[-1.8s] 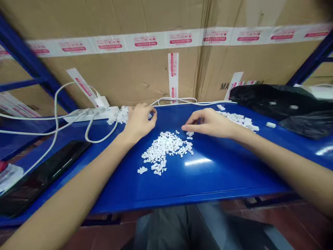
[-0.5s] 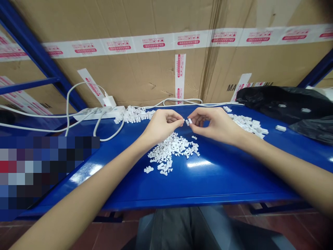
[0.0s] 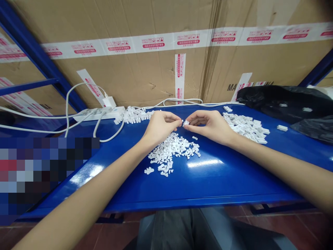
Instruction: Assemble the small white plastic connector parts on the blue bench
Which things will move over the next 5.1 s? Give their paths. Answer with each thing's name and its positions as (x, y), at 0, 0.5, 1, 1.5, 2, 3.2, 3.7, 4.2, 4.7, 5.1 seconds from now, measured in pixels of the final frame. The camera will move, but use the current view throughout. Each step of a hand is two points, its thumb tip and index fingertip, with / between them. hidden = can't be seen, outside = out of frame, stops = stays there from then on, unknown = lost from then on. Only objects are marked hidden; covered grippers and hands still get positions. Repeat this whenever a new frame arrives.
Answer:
white plastic connector housing: (186, 123) (184, 123) (184, 123) (184, 123) (185, 123) (168, 115) (170, 113) (164, 110) (159, 108) (160, 109)
left hand: (182, 123)/(183, 123) (181, 123)/(182, 123) (182, 123)/(183, 123) (181, 124)/(184, 123) (182, 124)/(184, 124) (173, 113)/(171, 113) (173, 113)/(174, 113) (170, 111)/(173, 115) (159, 115)/(162, 115) (176, 115)/(182, 118)
right hand: (184, 129)/(186, 124) (184, 130)/(185, 124) (183, 129)/(185, 125) (183, 129)/(185, 125) (183, 128)/(185, 125) (188, 124)/(189, 127) (202, 117)/(199, 123) (223, 105)/(220, 109) (224, 109)/(223, 113) (218, 105)/(215, 109)

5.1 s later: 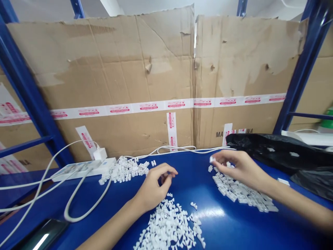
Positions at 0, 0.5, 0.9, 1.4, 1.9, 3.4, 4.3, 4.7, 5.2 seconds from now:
white plastic connector housing: (212, 160) (203, 193) (202, 197) (193, 190) (198, 189) (194, 191) (185, 182) (185, 183) (187, 185)
tiny white plastic lever: hidden hidden hidden hidden hidden hidden hidden (194, 217) (195, 201)
left hand: (172, 175)/(178, 177) (201, 211)/(200, 207) (196, 195)/(195, 200) (195, 196)/(195, 197) (192, 190)/(192, 191) (194, 194)/(195, 197) (190, 185)/(186, 185) (190, 189)/(182, 187) (191, 188)/(184, 190)
right hand: (213, 162)/(211, 164) (205, 191)/(203, 201) (202, 193)/(206, 202) (200, 194)/(194, 191) (198, 186)/(187, 185) (197, 193)/(191, 195) (201, 211)/(195, 210) (202, 224)/(192, 227) (206, 210)/(200, 216)

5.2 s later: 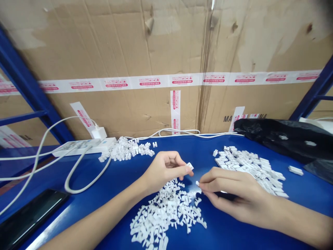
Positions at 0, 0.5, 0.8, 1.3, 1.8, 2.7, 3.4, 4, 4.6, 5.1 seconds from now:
white plastic connector housing: (189, 167) (193, 173) (193, 173) (193, 171) (193, 173) (193, 172) (196, 177) (196, 174) (196, 174) (190, 170)
left hand: (194, 170)/(186, 172) (197, 182)/(192, 177) (199, 183)/(192, 177) (200, 180)/(192, 175) (200, 180)/(193, 175) (201, 180)/(192, 178) (200, 184)/(197, 178) (195, 181)/(195, 178) (196, 181)/(196, 179) (193, 174)/(191, 174)
right hand: (210, 192)/(203, 199) (211, 186)/(203, 191) (210, 184)/(197, 188) (208, 180)/(197, 180) (206, 180)/(198, 183) (204, 178)/(199, 183) (201, 180)/(199, 184) (197, 178)/(197, 183) (199, 179)/(202, 186) (200, 177)/(197, 180)

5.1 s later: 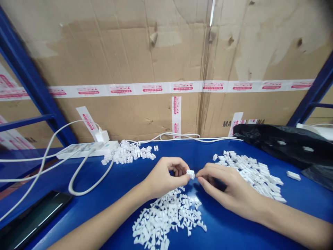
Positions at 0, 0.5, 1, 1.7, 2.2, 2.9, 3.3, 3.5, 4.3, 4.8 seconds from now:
white plastic connector housing: (190, 174) (163, 154) (161, 154) (158, 154) stops
white plastic connector housing: (215, 157) hidden hidden (203, 179) (201, 176) (204, 180) (186, 161) (184, 160) (186, 165) (186, 168)
left hand: (194, 177)/(191, 177) (161, 153)/(161, 154) (171, 159)/(177, 159) (177, 183)/(184, 176) (179, 178)/(179, 168) (177, 170)/(175, 173) (174, 163)/(174, 167) (173, 162)/(173, 166) (182, 171)/(182, 172) (182, 173)/(185, 175)
right hand: (200, 180)/(197, 184) (208, 168)/(209, 154) (207, 173)/(194, 169) (202, 186)/(189, 173) (203, 180)/(192, 170) (200, 185)/(200, 180) (185, 163)/(178, 159) (185, 161)/(175, 158) (185, 166)/(179, 165) (187, 168)/(183, 167)

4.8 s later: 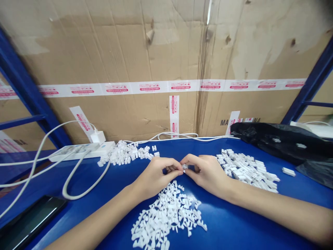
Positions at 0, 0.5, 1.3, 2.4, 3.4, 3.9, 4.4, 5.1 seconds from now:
right hand: (186, 167)/(182, 167) (185, 168)/(183, 168) (182, 170)/(177, 168) (184, 166)/(174, 165) stops

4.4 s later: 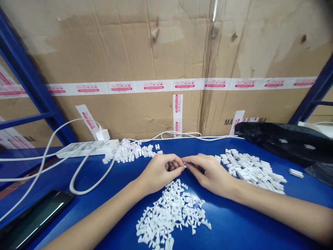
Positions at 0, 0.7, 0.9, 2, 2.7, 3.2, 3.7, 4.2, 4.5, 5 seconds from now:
white plastic connector housing: (185, 165) (185, 164) (184, 164) (184, 163) (184, 162) (184, 163) (182, 164) (175, 159) stops
left hand: (182, 169)/(184, 170) (181, 167)/(182, 170) (180, 168)/(183, 170) (181, 168)/(181, 171) (181, 169)/(181, 169) (184, 169)/(182, 168) (181, 170)/(178, 170) (175, 165)/(172, 162) (176, 165)/(172, 161) (177, 163)/(171, 161)
right hand: (187, 164)/(177, 164) (187, 164)/(177, 163) (187, 164)/(178, 162) (186, 165)/(178, 163) (189, 166)/(180, 160) (190, 167)/(179, 160) (187, 167)/(180, 165) (188, 177)/(184, 181) (185, 185)/(179, 186) (185, 189)/(180, 189)

